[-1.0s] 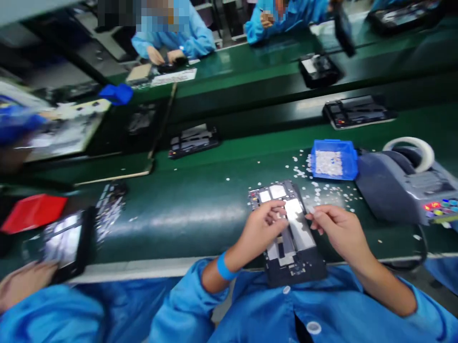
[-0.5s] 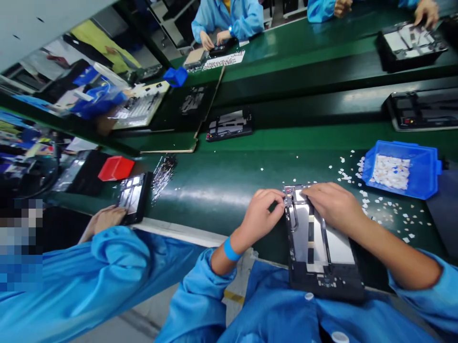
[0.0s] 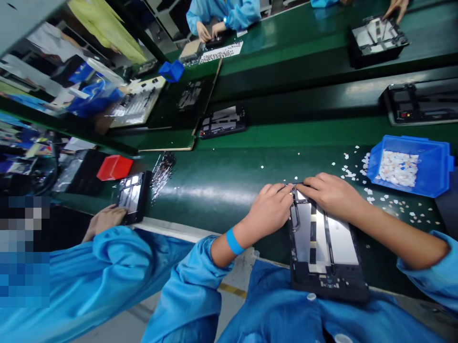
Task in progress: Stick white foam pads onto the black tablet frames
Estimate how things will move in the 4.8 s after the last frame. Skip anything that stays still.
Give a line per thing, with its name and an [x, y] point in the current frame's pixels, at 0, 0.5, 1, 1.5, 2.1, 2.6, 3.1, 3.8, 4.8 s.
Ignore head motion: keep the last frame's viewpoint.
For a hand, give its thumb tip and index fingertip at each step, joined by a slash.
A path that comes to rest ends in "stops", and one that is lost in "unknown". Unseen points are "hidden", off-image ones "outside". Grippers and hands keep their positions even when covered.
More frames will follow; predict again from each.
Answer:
black tablet frame: [324, 240] [325, 241] [325, 241] [326, 241] [325, 242] [313, 234] [189, 200] stops
left hand: [288, 206]/[292, 201] [291, 188]/[292, 192] [291, 185]/[293, 189] [290, 187]/[289, 182] [293, 189]/[290, 176] [292, 234]/[290, 212] [179, 191]/[175, 181] [291, 203]/[295, 201] [290, 202]/[293, 201]
right hand: [311, 192]/[297, 187] [312, 190]/[298, 187] [312, 189]/[298, 187] [312, 190]/[298, 187] [317, 190]/[304, 186] [341, 252]/[337, 224] [345, 196]/[344, 183] [299, 200]/[296, 203] [298, 205]/[294, 204]

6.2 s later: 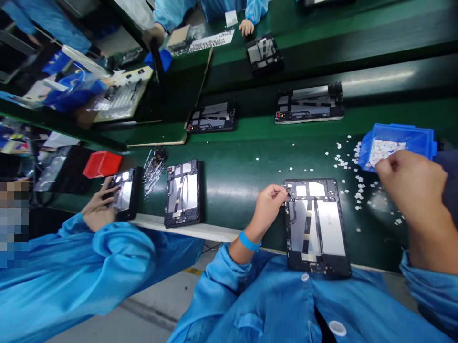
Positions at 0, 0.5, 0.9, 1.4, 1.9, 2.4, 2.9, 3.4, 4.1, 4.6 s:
small white adhesive strip: hidden hidden hidden hidden hidden hidden hidden hidden [428, 238] [301, 200]
left hand: [286, 193]/[285, 194] [288, 195]/[289, 197] [287, 193]/[286, 195] [277, 194]/[282, 189] [282, 194]/[288, 186] [279, 192]/[289, 187] [279, 190]/[288, 184] [280, 189]/[288, 182] [292, 201]/[297, 196] [297, 197]/[294, 200]
right hand: [378, 163]/[375, 170] [298, 193]/[296, 196] [368, 164]/[364, 168] [294, 183]/[297, 189] [296, 183]/[299, 190] [308, 196]/[291, 190] [308, 193]/[291, 191] outside [427, 241]/[425, 244] [306, 201]/[302, 205]

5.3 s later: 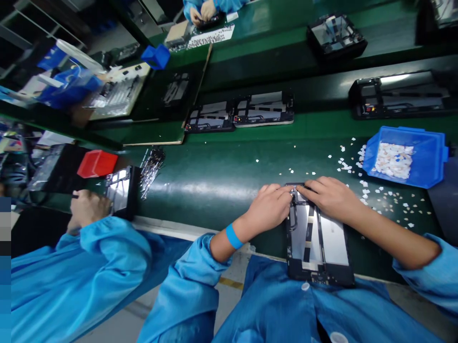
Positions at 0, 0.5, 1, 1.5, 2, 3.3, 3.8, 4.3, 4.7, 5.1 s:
black tablet frame: [318, 234] [318, 234] [318, 235] [317, 234] [317, 234] [162, 193] stops
black tablet frame: [210, 116] [210, 116] [210, 116] [210, 116] [210, 116] [202, 120] [204, 116] [166, 109] [255, 149] [311, 235]
black tablet frame: [404, 95] [404, 95] [404, 95] [404, 95] [404, 95] [338, 93] [260, 109] [273, 120] [284, 129] hidden
left hand: [287, 204]/[290, 205] [293, 188]/[293, 192] [291, 188]/[292, 191] [289, 189]/[288, 184] [292, 190]/[290, 181] [206, 118]/[207, 123] [193, 109]/[197, 115] [170, 114]/[172, 114] [239, 155]/[238, 153] [287, 235]/[289, 206]
right hand: [310, 195]/[298, 189] [309, 194]/[299, 188] [310, 193]/[298, 188] [310, 193]/[299, 189] [322, 198]/[308, 191] [391, 23]/[372, 51] [276, 89]/[279, 90] unknown

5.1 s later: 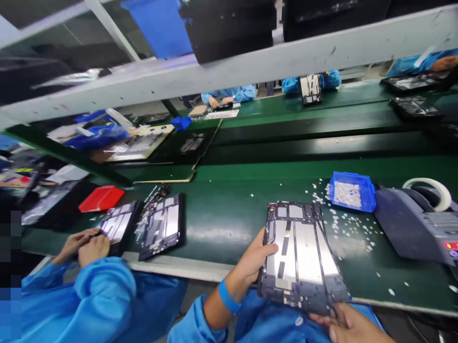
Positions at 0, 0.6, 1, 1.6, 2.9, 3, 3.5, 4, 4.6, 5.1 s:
black tablet frame: [299, 255] [309, 248] [309, 256] [310, 259] [309, 254] stops
left hand: [279, 252]/[280, 229] [291, 242]/[281, 222] [276, 238]/[275, 218] [280, 214]/[286, 215] [285, 218]/[286, 219] [284, 216]/[284, 217] [284, 220]/[286, 220] [285, 223]/[288, 224] [270, 214]/[275, 213] [278, 217]/[283, 212]
right hand: [335, 342]/[319, 320] [339, 270]/[337, 244] [342, 275]/[340, 245] [293, 211]/[285, 211] [337, 196]/[337, 201] [339, 197]/[341, 201] [293, 215]/[292, 220] [295, 218]/[296, 221] [291, 208]/[294, 216] [289, 208]/[294, 216]

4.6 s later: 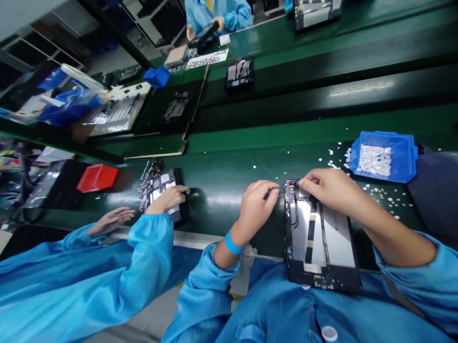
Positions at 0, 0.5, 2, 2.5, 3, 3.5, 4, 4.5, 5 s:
small white adhesive strip: hidden hidden hidden outside [321, 209] [293, 185] hidden hidden hidden
left hand: [274, 191]/[280, 190] [283, 194]/[290, 186] [290, 209]/[276, 186] [272, 200]/[264, 181] [323, 210]/[318, 207] [285, 199]/[286, 203] [287, 199]/[288, 202] [292, 184]/[292, 188] [290, 185]/[290, 188]
right hand: [301, 183]/[303, 191] [297, 182]/[303, 191] outside outside [323, 209]/[320, 215] [310, 188]/[298, 184] stops

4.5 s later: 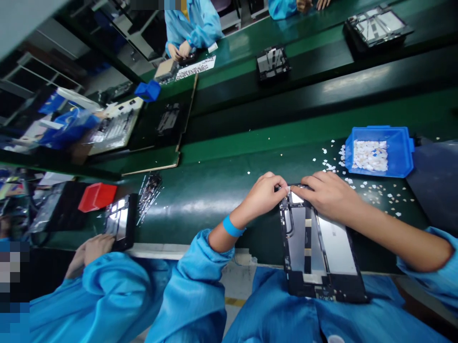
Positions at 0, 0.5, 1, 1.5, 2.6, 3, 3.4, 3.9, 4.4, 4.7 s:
left hand: [287, 189]/[287, 193] [284, 190]/[285, 194] [284, 192]/[281, 189] [286, 190]/[288, 190] [286, 185]/[287, 190] [278, 184]/[282, 183] [280, 202]/[285, 194] [281, 200]/[283, 193] [278, 197]/[283, 192] [278, 198]/[284, 192]
right hand: [307, 194]/[294, 190] [306, 194]/[293, 189] [308, 195]/[293, 190] [307, 194]/[293, 189] [307, 192]/[297, 187] [308, 193]/[294, 186] [306, 192]/[293, 185] [291, 184]/[293, 188] stops

